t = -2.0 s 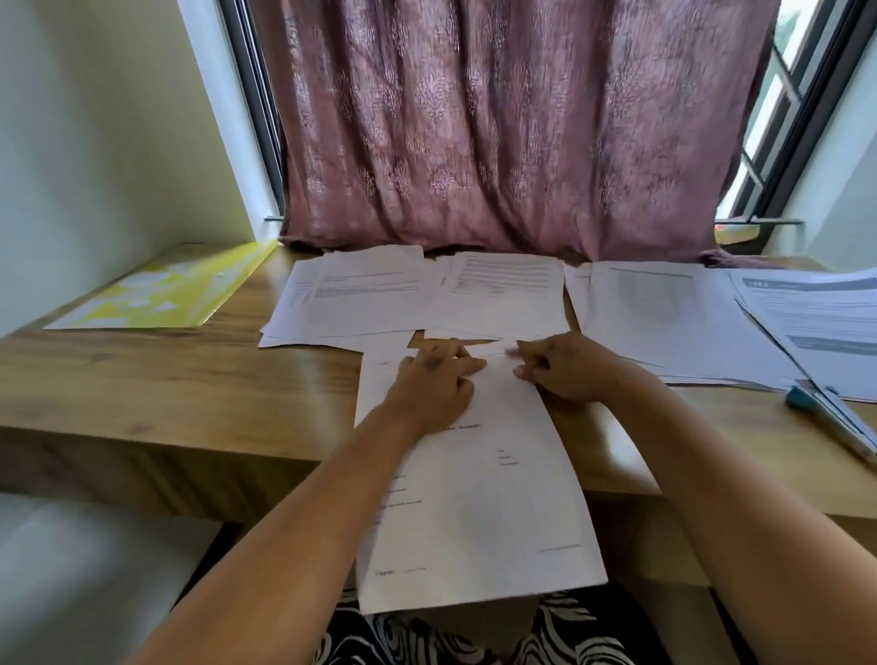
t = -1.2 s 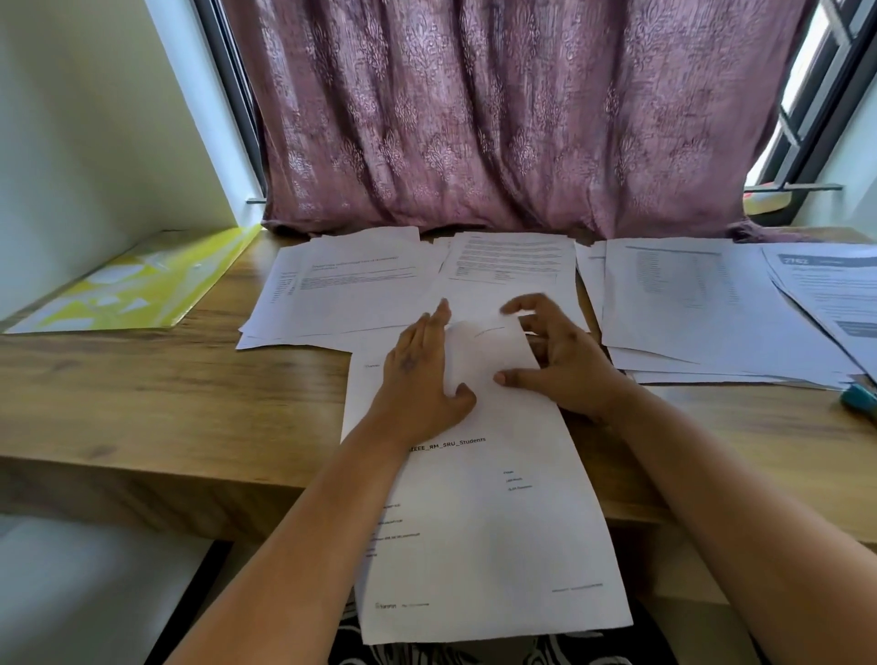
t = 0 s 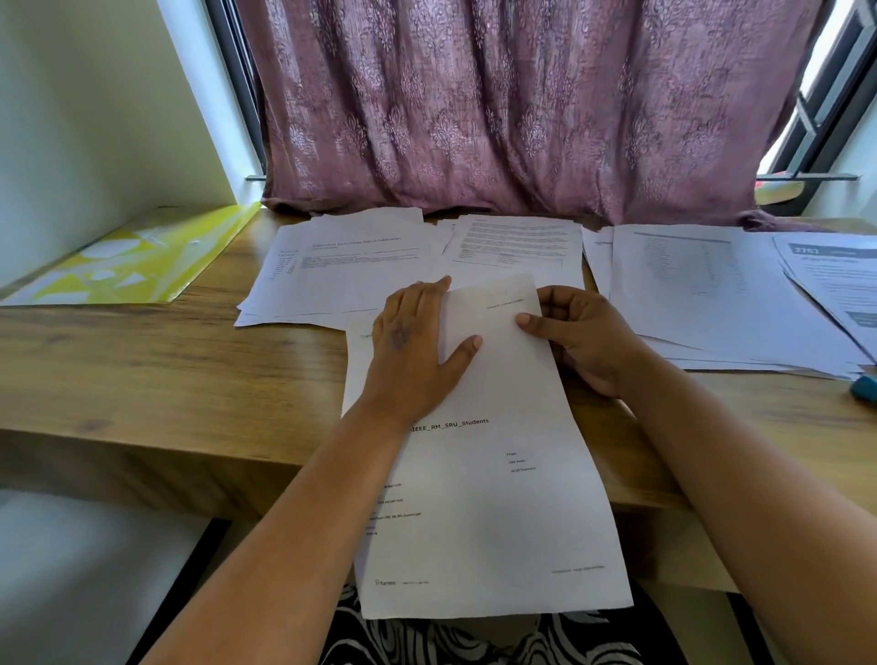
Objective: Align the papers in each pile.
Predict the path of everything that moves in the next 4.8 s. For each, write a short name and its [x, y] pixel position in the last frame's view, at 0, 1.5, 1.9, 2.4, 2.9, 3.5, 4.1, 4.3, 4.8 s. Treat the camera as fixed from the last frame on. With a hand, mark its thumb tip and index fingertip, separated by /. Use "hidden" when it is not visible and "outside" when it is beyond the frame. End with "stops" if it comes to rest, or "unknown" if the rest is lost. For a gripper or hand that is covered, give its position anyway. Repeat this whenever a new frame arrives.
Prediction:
stack of papers with a sparse title page: [480, 450] [481, 459] [479, 457] [482, 464] [481, 462] [481, 457] [480, 447] [477, 451] [479, 475]
left hand: [476, 330]/[442, 278] [460, 368]/[447, 352] [467, 367]/[455, 350] [423, 348]/[448, 354] [442, 352]/[449, 348] [445, 341]/[458, 339] [393, 288]/[413, 295] [403, 295]/[421, 302] [424, 313]/[446, 315]
right hand: [521, 317]/[515, 306] [514, 347]/[528, 269] [518, 336]/[524, 273] [524, 341]/[522, 311] [510, 360]/[512, 281] [519, 328]/[507, 325] [503, 218]/[494, 252] [503, 183]/[494, 235] [587, 332]/[588, 347]

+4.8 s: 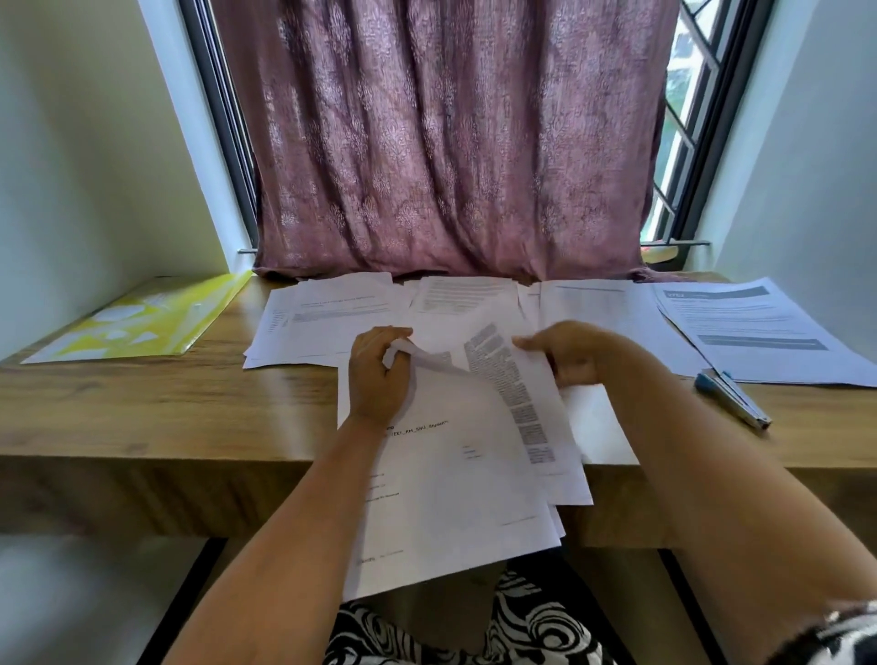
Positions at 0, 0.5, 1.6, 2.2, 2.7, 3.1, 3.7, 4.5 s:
printed white sheet: [528, 398] [503, 284] hidden hidden hidden hidden hidden hidden
left hand: [400, 343]/[416, 344] [406, 348]/[418, 344] [404, 330]/[411, 328] [407, 354]/[413, 351] [393, 341]/[394, 355] [397, 334]/[399, 352] [395, 332]/[408, 336] [389, 354]/[393, 360]
right hand: [514, 351]/[517, 363] [514, 273]/[524, 270] [467, 391]/[470, 378] [479, 358]/[498, 346] [479, 343]/[475, 364] [460, 381]/[479, 351] [459, 373]/[454, 339] [468, 375]/[461, 359]

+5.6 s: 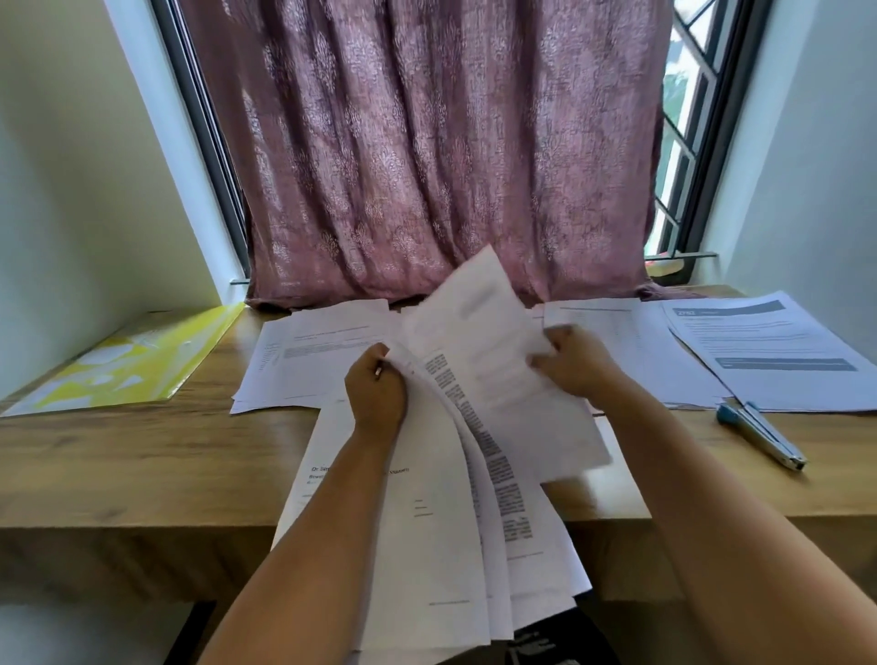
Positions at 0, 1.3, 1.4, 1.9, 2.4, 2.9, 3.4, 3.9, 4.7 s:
stack of papers with a sparse title page: [432, 505] [413, 509] [433, 498] [441, 521] stops
printed white sheet: [504, 363] [488, 415] [499, 436] hidden hidden hidden hidden hidden hidden
left hand: [388, 365]/[399, 373] [374, 330]/[381, 336] [381, 329]/[392, 334] [410, 369]/[407, 373] [417, 398]/[423, 398] [420, 397]/[406, 390] [414, 393]/[423, 392] [418, 392]/[413, 392] [402, 397]/[408, 392]
right hand: [530, 359]/[536, 347] [513, 408]/[507, 403] [491, 445]/[482, 438] [477, 458]/[467, 467] [460, 409]/[491, 387] [442, 426]/[437, 429] [474, 414]/[505, 385] [484, 389]/[482, 391] [508, 362]/[494, 368]

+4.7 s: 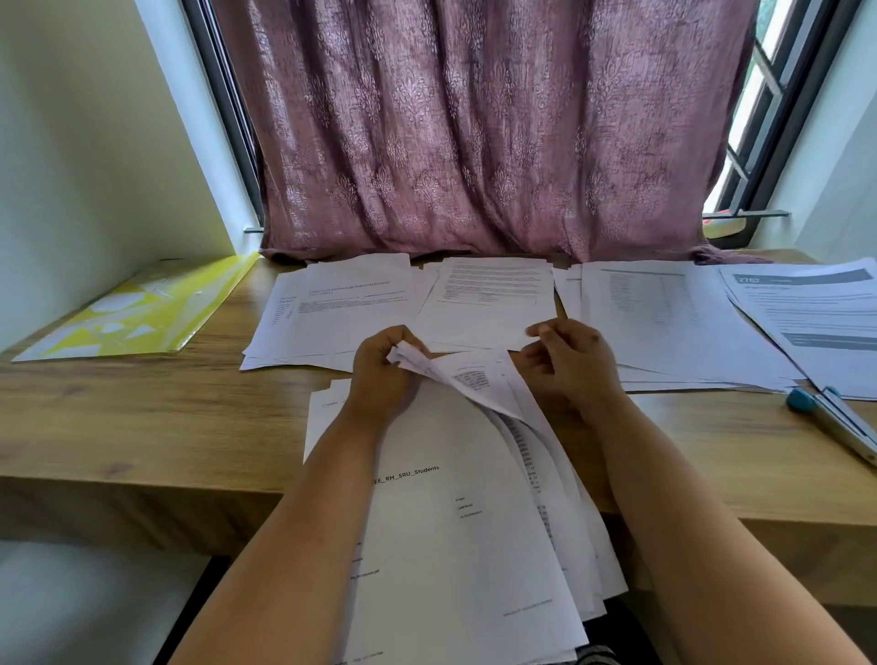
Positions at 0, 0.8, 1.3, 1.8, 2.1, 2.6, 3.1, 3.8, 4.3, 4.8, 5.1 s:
stack of papers with a sparse title page: [459, 502] [458, 505] [459, 502] [460, 500] [460, 498] [453, 493] [455, 491] [434, 478] [439, 488] [437, 493] [435, 497]
two-column printed sheet: hidden hidden hidden hidden hidden [522, 375] [518, 190] [492, 398] hidden hidden hidden
two-column printed sheet: hidden hidden hidden hidden hidden hidden hidden hidden [532, 442] [514, 330] [533, 236]
left hand: [423, 361]/[430, 357] [413, 344]/[419, 364] [411, 351]/[431, 350] [412, 349]/[430, 354] [412, 345]/[425, 355] [400, 340]/[416, 339] [386, 340]/[399, 327] [367, 305]/[381, 304] [381, 349]/[398, 339] [385, 353]/[384, 348] [373, 350]/[378, 348]
right hand: [543, 328]/[527, 335] [477, 402]/[494, 345] [484, 398]/[518, 331] [485, 375]/[500, 354] [494, 356]/[509, 359] [554, 407]/[558, 394] [591, 214]/[590, 220] [495, 402]/[502, 414] [506, 407]/[527, 385] [549, 294]/[565, 273] [640, 181]/[625, 180]

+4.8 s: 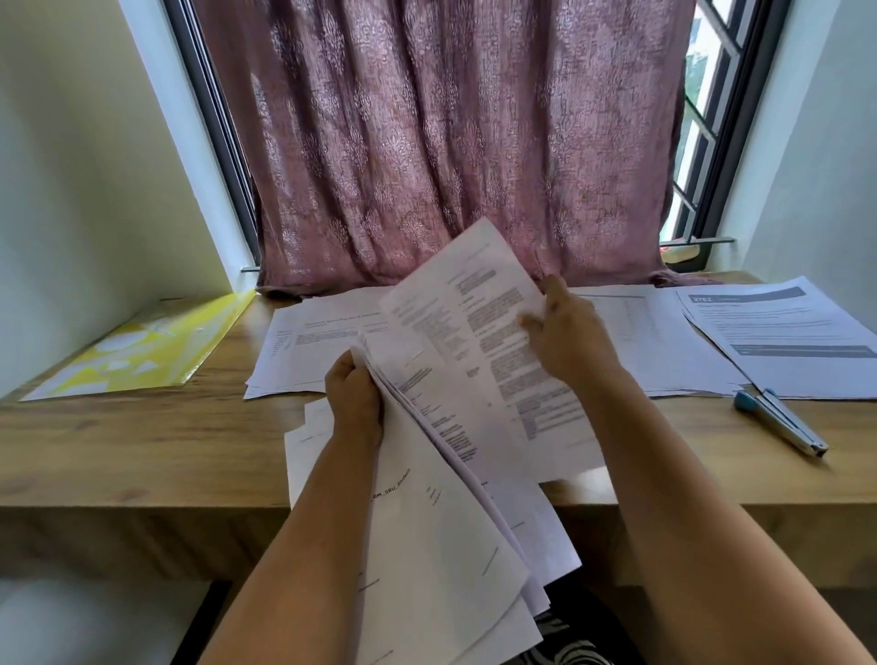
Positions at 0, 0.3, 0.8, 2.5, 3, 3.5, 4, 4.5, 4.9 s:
stack of papers with a sparse title page: [432, 500] [430, 504] [401, 517] hidden [409, 514] [422, 523] [398, 483] [435, 262] [445, 327]
two-column printed sheet: [493, 350] [505, 269] [465, 399] [497, 334] [481, 488] hidden hidden hidden hidden
left hand: [380, 375]/[379, 371] [369, 374]/[374, 371] [286, 335]/[313, 347] unknown
right hand: [521, 317]/[534, 299] [587, 223]/[576, 222] [510, 376]/[521, 331] [554, 324]/[560, 315] [449, 446]/[462, 419] [432, 447]/[473, 430] [433, 392]/[448, 384] [508, 240]/[563, 207] [520, 308]/[523, 299]

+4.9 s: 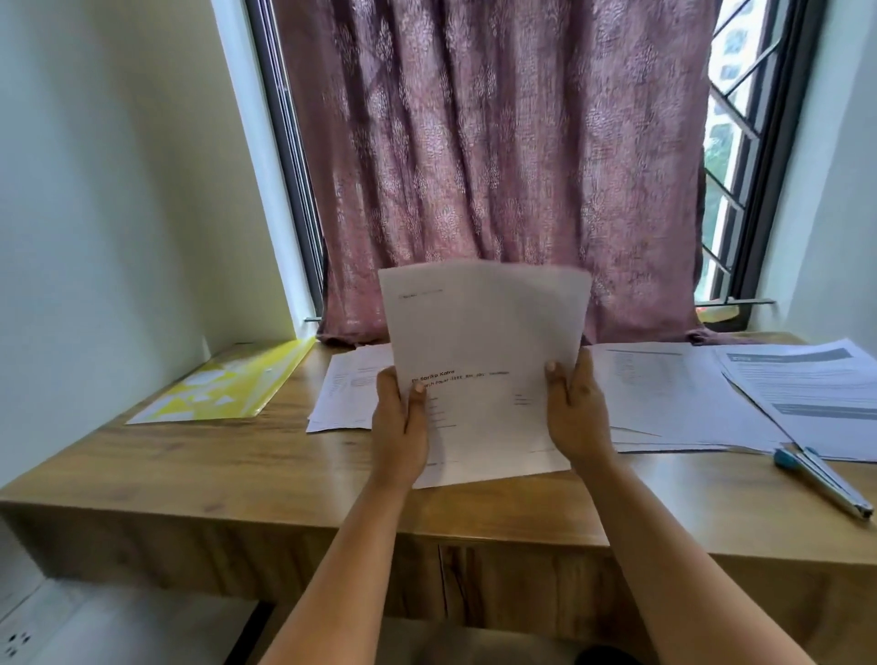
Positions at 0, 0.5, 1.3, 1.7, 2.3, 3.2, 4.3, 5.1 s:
stack of papers with a sparse title page: [486, 373] [454, 353] [274, 374] [272, 382] stops
stack of papers with a heading and short paragraph: [348, 388] [348, 388] [348, 388] [348, 388] [368, 369] [385, 366] [478, 314] [500, 402]
left hand: [418, 380]/[412, 375] [414, 426]/[406, 407] [194, 415]/[162, 426] [223, 419]/[181, 428] [348, 390]/[285, 399] [350, 396]/[342, 384] [413, 333]/[392, 313] [441, 399]/[411, 371]
right hand: [553, 358]/[556, 350] [523, 419]/[530, 404] [299, 393]/[297, 392] [298, 380]/[321, 384] [394, 412]/[408, 380] [413, 417]/[415, 384] [554, 322]/[567, 296] [562, 402]/[577, 360]

